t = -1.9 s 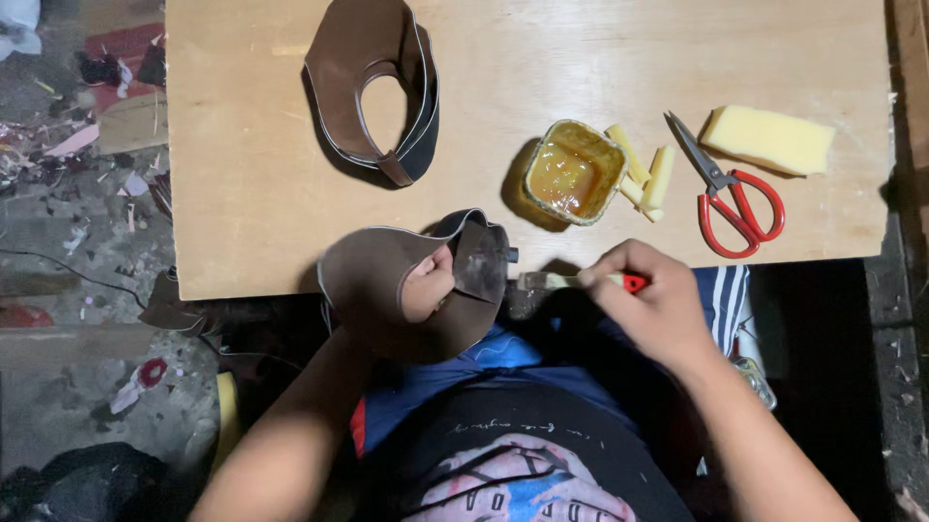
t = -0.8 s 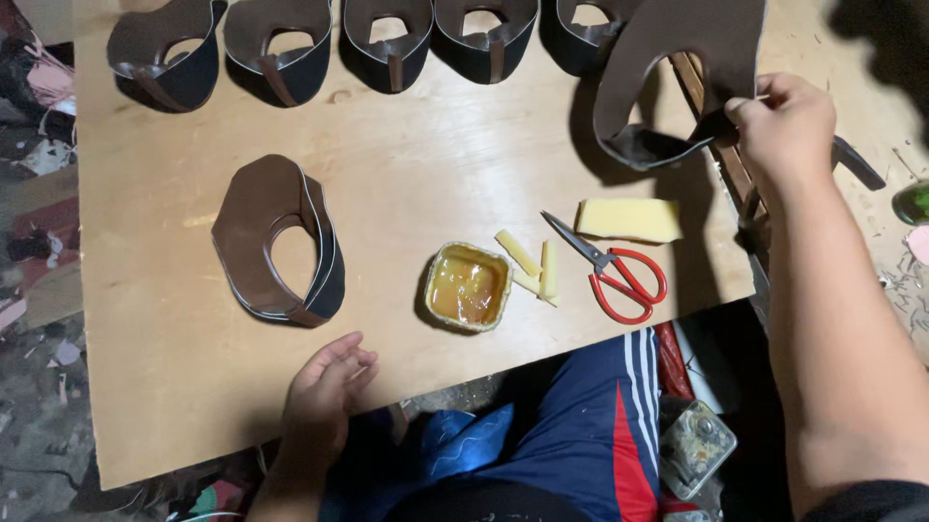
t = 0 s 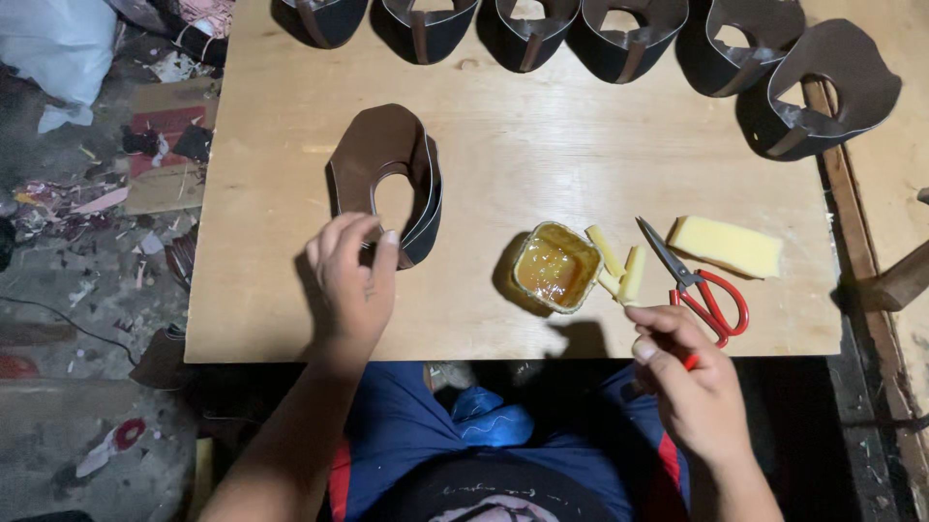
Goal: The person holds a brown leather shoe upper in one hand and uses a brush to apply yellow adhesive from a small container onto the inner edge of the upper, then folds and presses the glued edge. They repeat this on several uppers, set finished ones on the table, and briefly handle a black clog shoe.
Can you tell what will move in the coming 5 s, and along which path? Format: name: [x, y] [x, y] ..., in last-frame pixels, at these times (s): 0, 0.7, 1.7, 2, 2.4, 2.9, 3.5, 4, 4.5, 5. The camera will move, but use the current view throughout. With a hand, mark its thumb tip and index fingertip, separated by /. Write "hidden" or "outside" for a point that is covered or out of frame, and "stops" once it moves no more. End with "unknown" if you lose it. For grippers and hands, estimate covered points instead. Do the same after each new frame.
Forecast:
brown and black shoe upper: [380, 171] [316, 167] [435, 315] [390, 344] [405, 339] [378, 396] [409, 411] [404, 406] [422, 434] [420, 439]
brown and black shoe upper: [424, 232] [401, 220] [392, 233] stops
red-handled glue brush: [685, 361] [537, 363] [552, 340] [552, 347] [543, 354] [537, 352] [534, 345] [529, 347] [578, 372] [585, 379]
left hand: [393, 239]/[375, 221] [400, 233]/[377, 230] [461, 353]/[450, 335] [462, 328]/[449, 319] [510, 372]/[473, 341] [479, 353]/[474, 342] [487, 361]/[471, 350] [487, 361]/[483, 346] [461, 420]/[467, 413] [478, 414]/[491, 386]
right hand: [642, 347]/[630, 316] [509, 370]/[503, 334] [516, 332]/[505, 313] [513, 344]/[504, 342] [508, 354]/[504, 356] [506, 346]/[512, 328] [519, 337]/[530, 323] [505, 339]/[513, 332] [494, 383]/[476, 357] [497, 394]/[498, 383]

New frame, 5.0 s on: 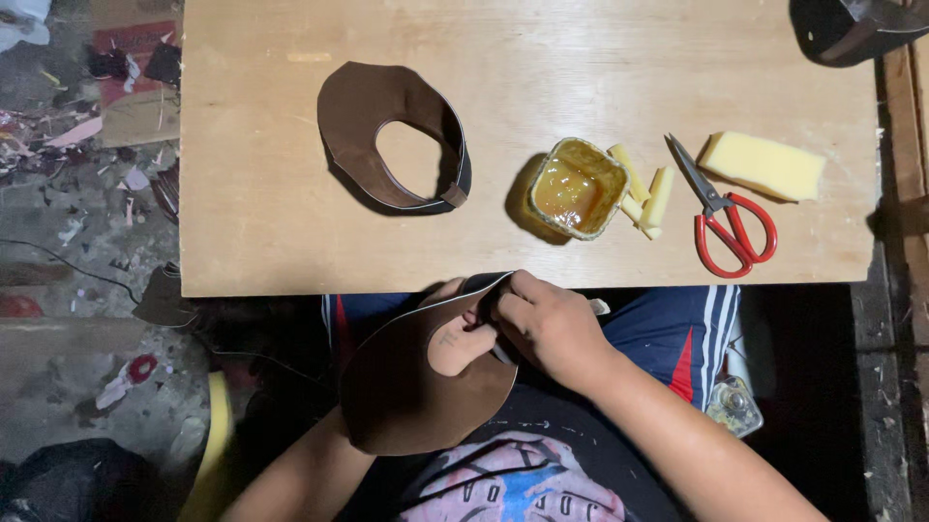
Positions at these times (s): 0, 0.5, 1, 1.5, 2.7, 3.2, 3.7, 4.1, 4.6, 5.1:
brown and black shoe upper: [428, 370] [402, 320] [441, 386] [439, 386] [401, 315] [403, 306] [406, 305] [398, 303] [404, 306] [397, 287]
red-handled glue brush: [597, 307] [650, 258] [568, 284] hidden [608, 199] [593, 204] [604, 257] [506, 279] [521, 281] [512, 260]
left hand: [486, 344]/[499, 316] [461, 284]/[454, 274] [498, 370]/[484, 337] [529, 356]/[532, 326] [462, 271]/[460, 229] [445, 278]/[443, 274] [447, 280]/[464, 262] [448, 271]/[474, 240] [448, 276]/[473, 235] [465, 268]/[487, 236]
right hand: [505, 325]/[507, 314] [617, 245]/[603, 244] [539, 285]/[548, 257] [524, 299]/[540, 269] [597, 209]/[608, 188] [581, 220]/[590, 203] [617, 267]/[621, 245] [506, 284]/[506, 273] [524, 282]/[524, 274] [521, 275]/[518, 259]

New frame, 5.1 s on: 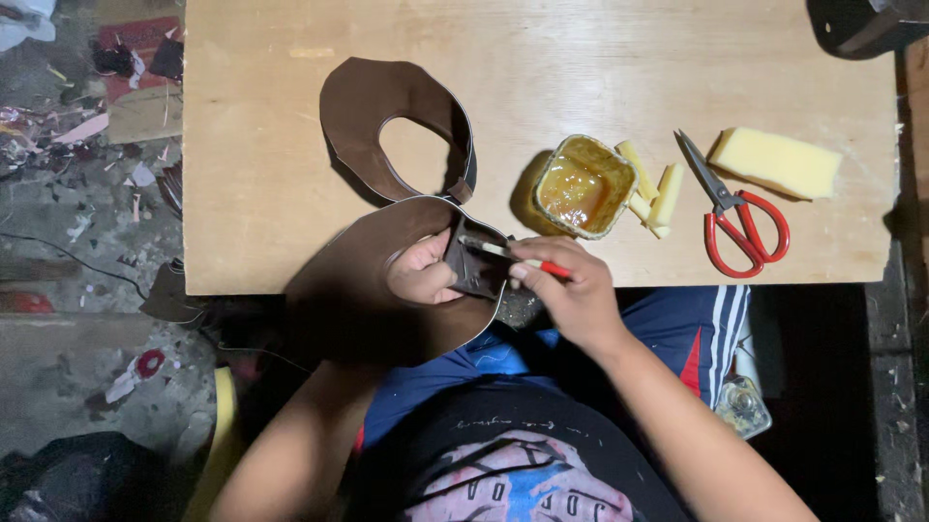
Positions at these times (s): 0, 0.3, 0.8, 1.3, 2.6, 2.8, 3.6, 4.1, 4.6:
brown and black shoe upper: [399, 284] [399, 288] [411, 287] [413, 287] [416, 294] [414, 298] [412, 316] [422, 309] [422, 316]
red-handled glue brush: [515, 257] [534, 269] [659, 185] [516, 271] [513, 260] [524, 277] [617, 203] [557, 254] [533, 276]
left hand: [467, 265]/[490, 233] [470, 261]/[490, 240] [462, 283]/[492, 246] [467, 281]/[491, 239] [465, 286]/[492, 250] [469, 293]/[496, 241] [468, 278]/[467, 234] [475, 289]/[491, 229] [480, 291]/[478, 237]
right hand: [524, 272]/[521, 256] [554, 265]/[549, 257] [644, 196]/[653, 194] [512, 273]/[515, 260] [514, 276]/[517, 261] [526, 284]/[526, 272] [602, 201]/[614, 190] [552, 274]/[554, 254] [537, 292]/[538, 276]

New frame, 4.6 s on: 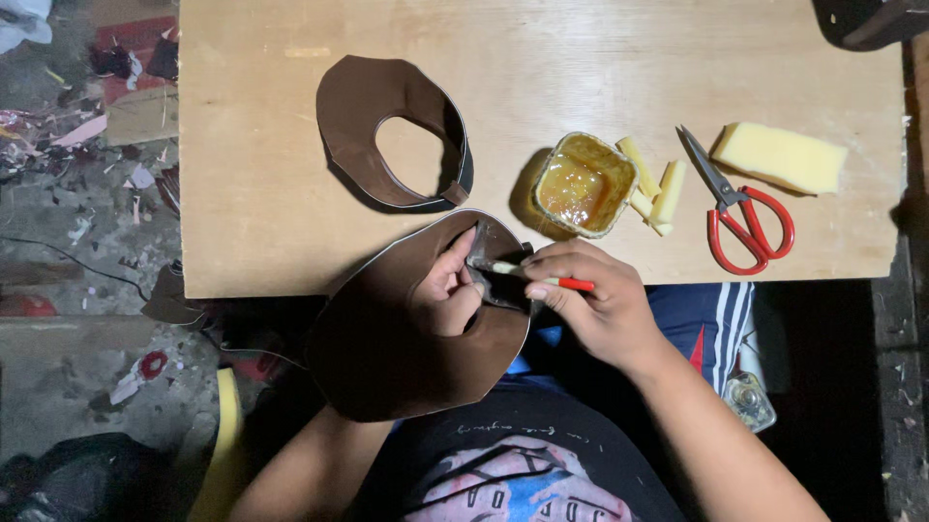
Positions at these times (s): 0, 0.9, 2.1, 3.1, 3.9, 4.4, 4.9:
brown and black shoe upper: [421, 316] [398, 313] [401, 335] [430, 348] [423, 338] [439, 344] [444, 341]
red-handled glue brush: [531, 276] [521, 298] [542, 304] [524, 296] [519, 312] [542, 294] [555, 299]
left hand: [479, 290]/[476, 236] [451, 266]/[451, 224] [454, 278]/[458, 237] [481, 299]/[496, 266] [471, 319]/[478, 317] [476, 282]/[486, 281] [489, 285]/[506, 281]
right hand: [535, 292]/[536, 276] [530, 328]/[525, 311] [551, 319]/[551, 305] [517, 309]/[518, 291] [525, 326]/[521, 314] [551, 301]/[549, 292] [567, 286]/[563, 283]

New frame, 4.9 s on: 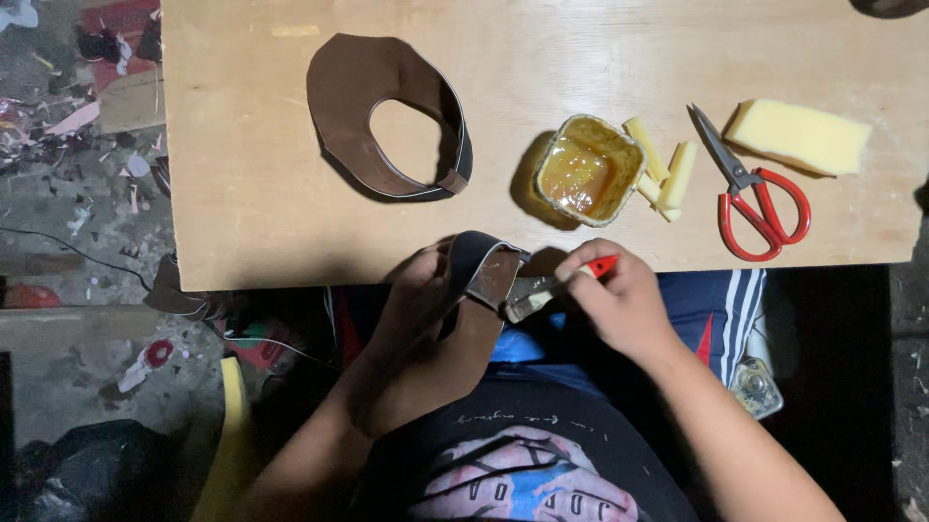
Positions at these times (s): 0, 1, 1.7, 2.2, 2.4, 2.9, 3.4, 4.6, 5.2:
brown and black shoe upper: [443, 336] [431, 289] [453, 280] [435, 209] [434, 201] [436, 207] [424, 243] [442, 235] [445, 261]
red-handled glue brush: [559, 287] [530, 271] [525, 275] [528, 271] [522, 267] [523, 261] [560, 265] [517, 243] [508, 257]
left hand: [489, 278]/[507, 273] [456, 231]/[456, 249] [467, 242]/[472, 251] [467, 254]/[459, 252] [461, 266]/[455, 255] [465, 260]/[457, 259] [474, 283]/[456, 275] [475, 257]/[469, 254] [479, 254]/[468, 264]
right hand: [571, 274]/[567, 271] [525, 289]/[527, 278] [511, 281]/[514, 267] [525, 281]/[532, 275] [527, 286]/[526, 273] [526, 305]/[528, 284] [564, 282]/[572, 272] [529, 299]/[526, 271] [518, 295]/[513, 275]

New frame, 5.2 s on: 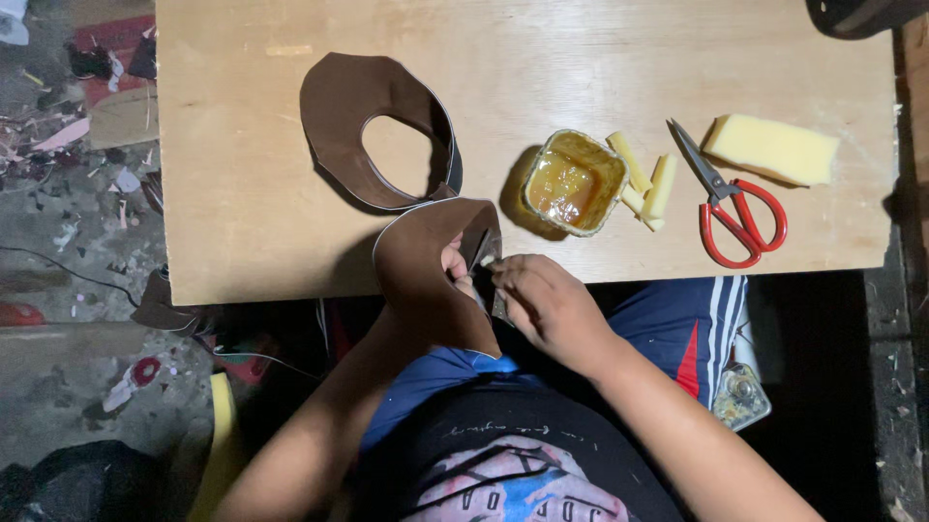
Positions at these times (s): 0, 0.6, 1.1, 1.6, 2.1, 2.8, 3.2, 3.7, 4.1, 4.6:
brown and black shoe upper: [436, 273] [449, 272] [421, 301] [405, 286] [426, 295] [437, 301] [442, 325] [436, 315] [425, 263] [400, 251]
red-handled glue brush: [496, 268] [509, 265] [503, 270] [500, 271] [498, 284] [503, 286] [521, 302] [536, 318] [523, 276] [490, 252]
left hand: [469, 266]/[458, 276] [466, 274]/[461, 276] [462, 282]/[466, 276] [457, 266]/[454, 264] [466, 240]/[450, 213] [478, 307]/[472, 298] [473, 287]/[501, 253] [478, 290]/[486, 259] [459, 262]/[461, 240] [449, 246]/[452, 229]
right hand: [507, 304]/[501, 286] [520, 316]/[520, 293] [516, 305]/[518, 292] [504, 299]/[500, 277] [510, 316]/[508, 300] [519, 314]/[519, 303] [529, 319]/[530, 308] [543, 327]/[545, 322] [532, 287]/[534, 278] [498, 263]/[504, 254]

